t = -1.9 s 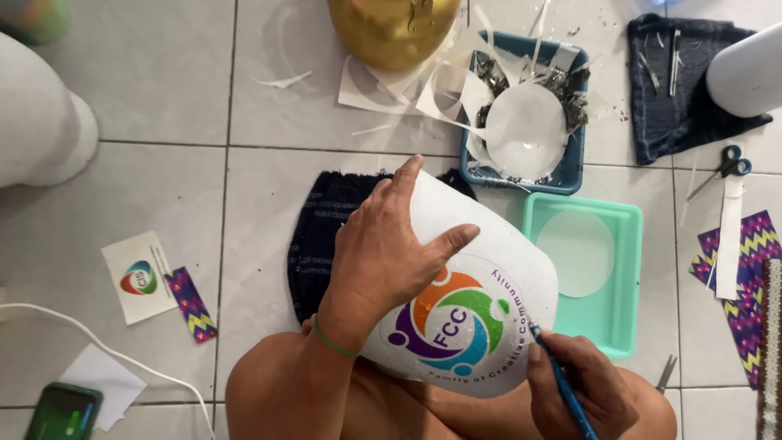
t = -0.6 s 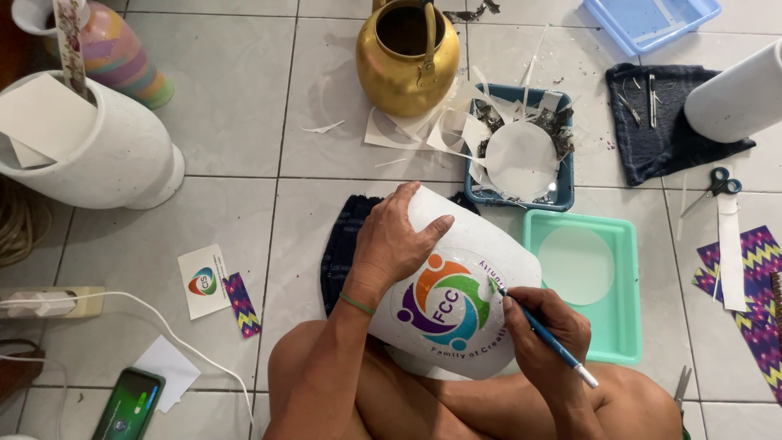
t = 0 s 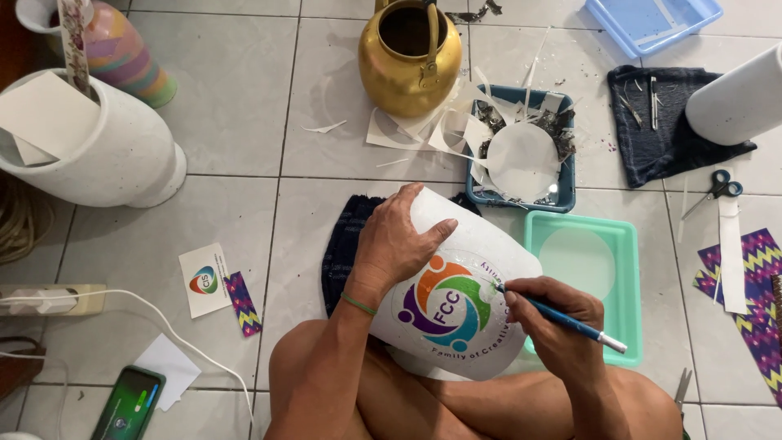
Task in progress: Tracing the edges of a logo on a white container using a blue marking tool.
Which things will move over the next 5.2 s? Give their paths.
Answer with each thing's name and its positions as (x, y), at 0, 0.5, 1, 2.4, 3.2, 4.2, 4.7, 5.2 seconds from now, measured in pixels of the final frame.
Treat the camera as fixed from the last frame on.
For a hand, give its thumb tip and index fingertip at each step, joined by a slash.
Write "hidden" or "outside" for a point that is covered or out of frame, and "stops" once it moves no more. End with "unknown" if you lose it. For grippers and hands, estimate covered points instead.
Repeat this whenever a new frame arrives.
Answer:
blue craft knife: (560, 318) (522, 214) (508, 212) (539, 232) (584, 282) (574, 301) stops
left hand: (453, 222)/(420, 186) (451, 215)/(420, 185) (452, 214)/(420, 184) (467, 258)/(423, 182) (467, 252)/(422, 184) (448, 264)/(427, 193) (436, 259)/(427, 194) (420, 269)/(416, 198)
right hand: (506, 296)/(505, 289) (495, 237)/(488, 252) (485, 233)/(480, 246) (507, 241)/(497, 253) (548, 275)/(532, 277) (546, 281)/(532, 275) (545, 280)/(533, 273) (538, 279)/(530, 272)

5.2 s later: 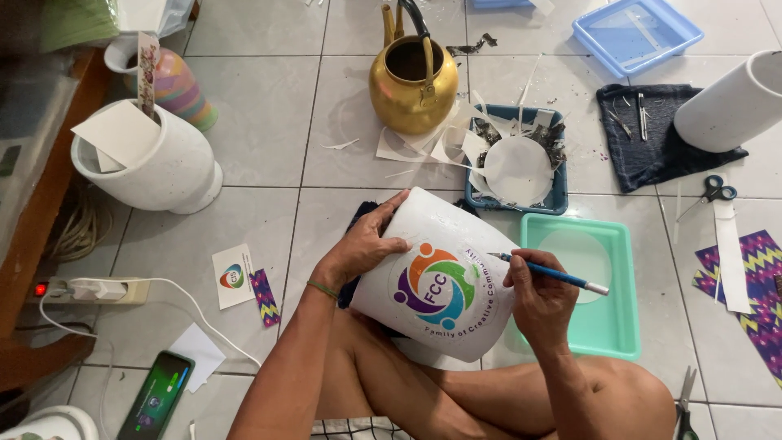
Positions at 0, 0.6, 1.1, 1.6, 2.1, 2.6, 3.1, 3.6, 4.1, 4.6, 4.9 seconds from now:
blue craft knife: (550, 273) (535, 267) (578, 295) (592, 322) (596, 333) (598, 347) (587, 352) (580, 352) (575, 353) (570, 352) (568, 352)
clear decal film strip with lettering: hidden hidden hidden hidden hidden (497, 309) (492, 334) (474, 345) (450, 352) (424, 357) (407, 358)
left hand: (413, 248)/(411, 192) (397, 241)/(391, 200) (498, 296)/(462, 234) (520, 303)/(498, 262) (487, 270)/(485, 278) (520, 332)/(524, 331) (504, 375)/(504, 376) (489, 393)/(487, 399) (458, 401)/(454, 407) (423, 399)/(418, 410) (409, 388)/(405, 391)
right hand: (517, 257)/(511, 253) (502, 264)/(497, 260) (548, 273)/(543, 271) (564, 299)/(558, 295) (568, 308)/(562, 306) (570, 322)/(565, 321) (559, 329)/(555, 328) (551, 330)/(547, 329) (545, 330)/(541, 329) stops

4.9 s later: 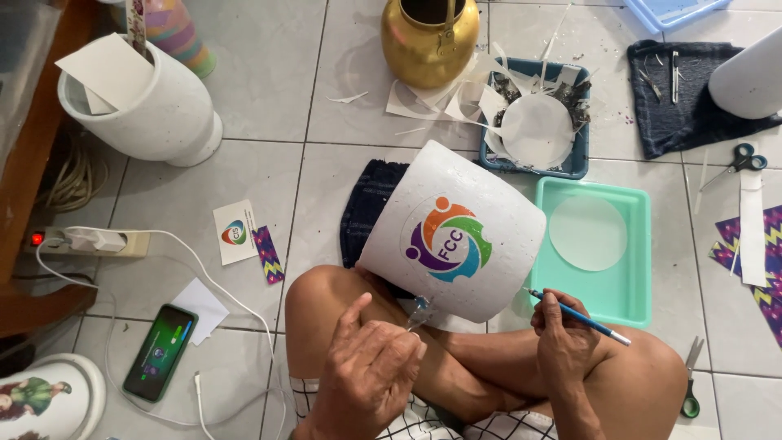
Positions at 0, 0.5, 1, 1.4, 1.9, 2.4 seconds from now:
clear decal film strip with lettering: (418, 313) (397, 293) (388, 274) (380, 256) (411, 211) (497, 124)
left hand: (420, 343)/(416, 345) (394, 314)/(392, 317) (381, 292)/(379, 296) (364, 265)/(362, 269) (404, 176)/(401, 189) (480, 121)/(470, 136)

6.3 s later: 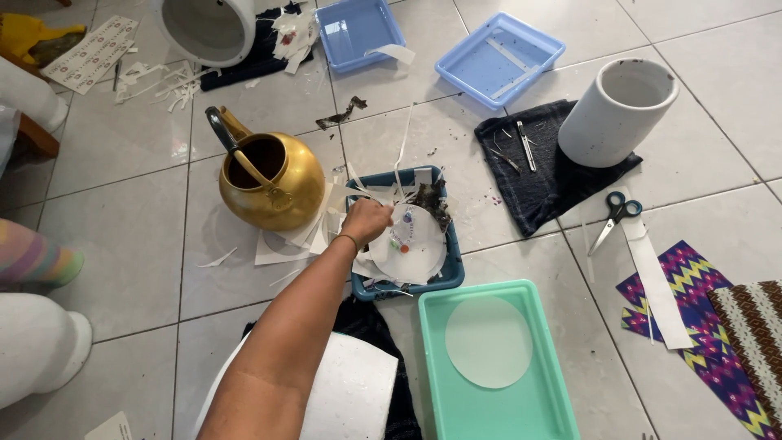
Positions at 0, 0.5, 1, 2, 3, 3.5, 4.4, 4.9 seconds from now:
white container with FCC logo: (330, 391) (330, 391) (330, 420) (362, 407) (353, 410) (348, 424) (319, 427) (314, 422)
blue craft knife: hidden (434, 434) outside outside hidden hidden (351, 424) (398, 406)
left hand: (391, 210)/(393, 226) (316, 236)/(310, 199) outside (256, 391)/(246, 435) (298, 340)/(307, 365) (306, 341)/(308, 359) (261, 361)/(284, 366) (263, 357)/(269, 378)

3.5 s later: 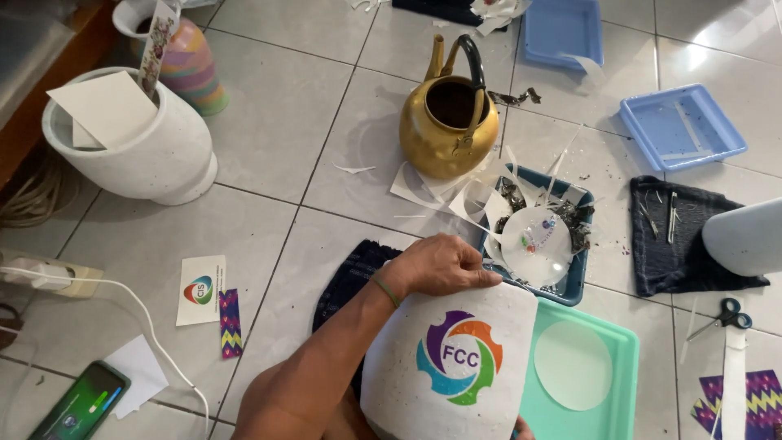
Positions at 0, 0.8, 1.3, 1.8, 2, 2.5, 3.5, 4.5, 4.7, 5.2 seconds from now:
white container with FCC logo: (452, 357) (444, 347) (447, 341) (451, 347) (468, 377) (441, 367) (450, 343) (450, 327) stops
blue craft knife: hidden (527, 358) (543, 363) outside outside (554, 405) (479, 397) (523, 330) (522, 324) (518, 321)
left hand: (497, 273)/(472, 288) (461, 270)/(458, 284) (464, 267)/(446, 286) (471, 263)/(460, 285) (473, 266)/(462, 287) (415, 286)/(400, 321) (421, 262)/(422, 242) (419, 254)/(426, 247) stops

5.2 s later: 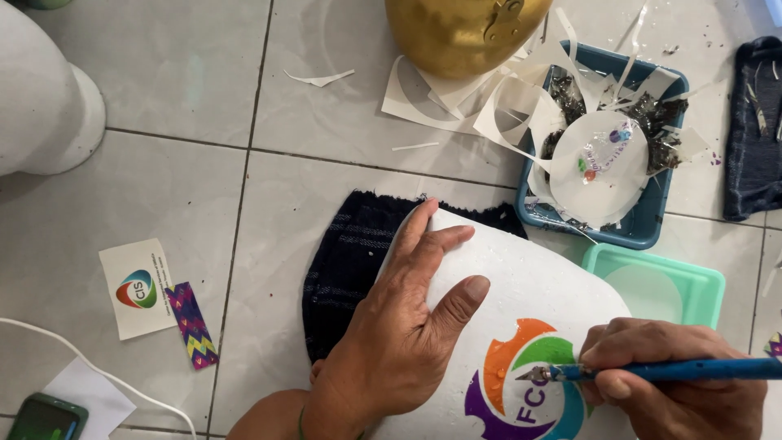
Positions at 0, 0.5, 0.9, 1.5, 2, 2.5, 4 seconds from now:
white container with FCC logo: (513, 336) (513, 333) (509, 333) (508, 332) (504, 332) (501, 332) (497, 332)
blue craft knife: (660, 370) (653, 368) (646, 365) (641, 366) (633, 339) (637, 332) (653, 365)
right hand: (592, 365)/(583, 355) (590, 367)/(580, 357) (584, 367)/(575, 357) (577, 367)/(573, 357) (573, 348)/(573, 349) (580, 334)/(578, 340) (613, 342)/(618, 350)

